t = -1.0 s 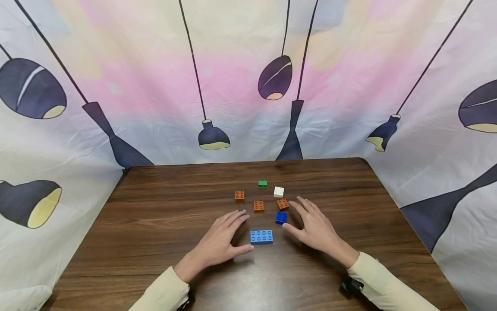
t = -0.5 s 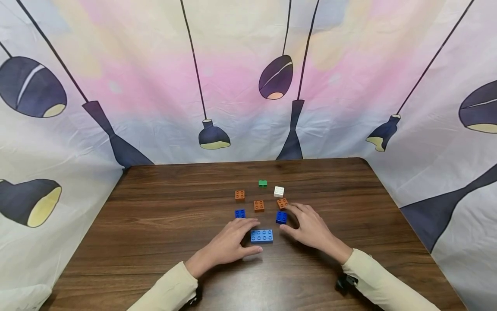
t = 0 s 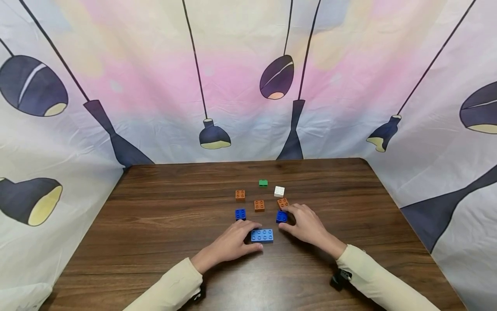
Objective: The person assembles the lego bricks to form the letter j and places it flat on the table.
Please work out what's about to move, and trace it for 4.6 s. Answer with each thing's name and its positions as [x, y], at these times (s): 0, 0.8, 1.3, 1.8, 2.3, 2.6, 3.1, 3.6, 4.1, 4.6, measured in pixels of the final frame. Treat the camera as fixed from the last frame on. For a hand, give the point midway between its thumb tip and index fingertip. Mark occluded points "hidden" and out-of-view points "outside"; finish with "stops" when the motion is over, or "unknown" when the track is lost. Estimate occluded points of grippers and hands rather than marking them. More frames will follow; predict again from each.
dark blue square lego brick: [282, 217] [282, 217] [282, 218] [273, 224] stops
right hand: [274, 218] [274, 218] [273, 218] [265, 225] [264, 228] [264, 229] [265, 229] [264, 230] [263, 231] [258, 232]

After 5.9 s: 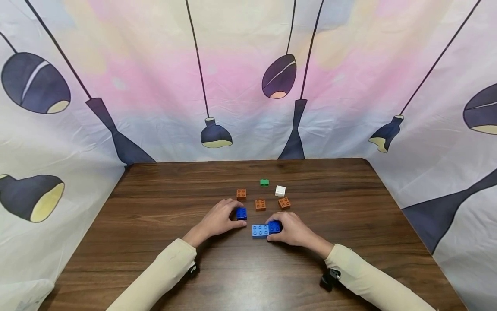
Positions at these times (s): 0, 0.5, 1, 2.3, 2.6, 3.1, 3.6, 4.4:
dark blue square lego brick: [241, 213] [241, 213] [241, 213] [251, 227] stops
left hand: [238, 215] [237, 215] [237, 214] [248, 230] [249, 230] [248, 230] [248, 232] [258, 232]

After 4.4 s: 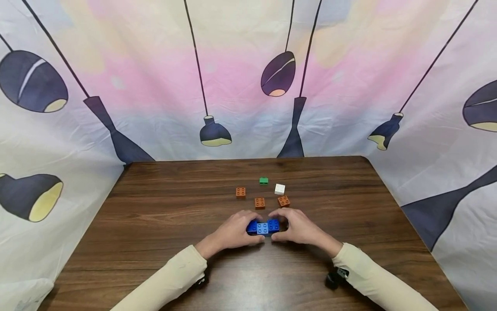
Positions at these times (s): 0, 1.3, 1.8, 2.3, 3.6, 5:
orange square lego brick: [284, 201] [284, 201] [284, 201] [284, 201] [278, 211] [273, 222]
right hand: [264, 227] [276, 200] [274, 202] [276, 202] [269, 213] [264, 224]

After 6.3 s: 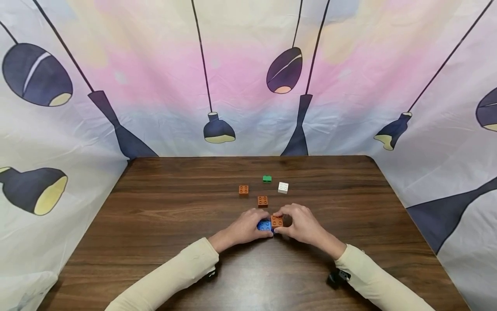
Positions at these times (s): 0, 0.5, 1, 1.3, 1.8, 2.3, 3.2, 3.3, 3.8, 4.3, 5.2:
orange square lego brick: [262, 201] [262, 201] [262, 201] [262, 201] [262, 201] [262, 201] [263, 202] [264, 201] [270, 200] [275, 199] [280, 208]
right hand: [268, 225] [268, 225] [272, 212] [274, 205] [267, 198] [260, 200] [257, 202] [258, 201] [263, 200] [268, 198] [272, 208]

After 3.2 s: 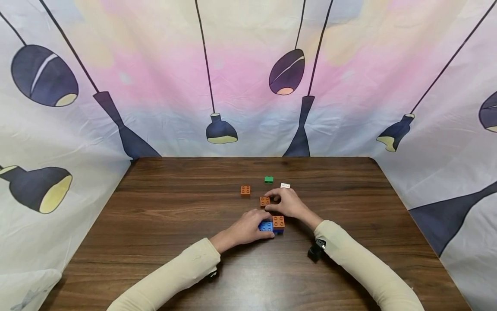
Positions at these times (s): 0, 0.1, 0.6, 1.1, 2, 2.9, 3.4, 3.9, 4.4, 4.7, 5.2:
orange square lego brick: [265, 202] [266, 201] [272, 200] [277, 200] [281, 208] [280, 218] stops
right hand: [259, 202] [260, 202] [265, 200] [270, 199] [274, 209] [272, 219] [272, 219] [272, 220] [272, 221] [272, 221] [274, 213]

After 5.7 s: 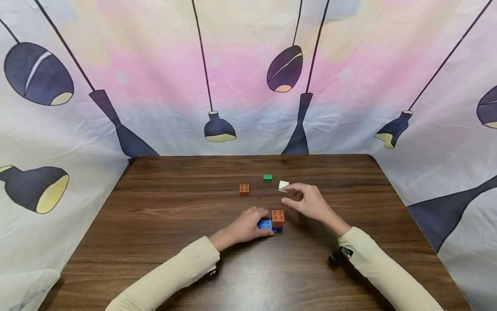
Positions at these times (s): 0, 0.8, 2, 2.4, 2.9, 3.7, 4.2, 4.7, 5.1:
white square lego brick: [283, 186] [283, 186] [284, 186] [284, 185] [284, 188] [282, 197] [280, 203] [278, 209] [278, 211]
right hand: [277, 195] [277, 184] [276, 186] [276, 185] [276, 187] [274, 197] [271, 203] [269, 210] [269, 213]

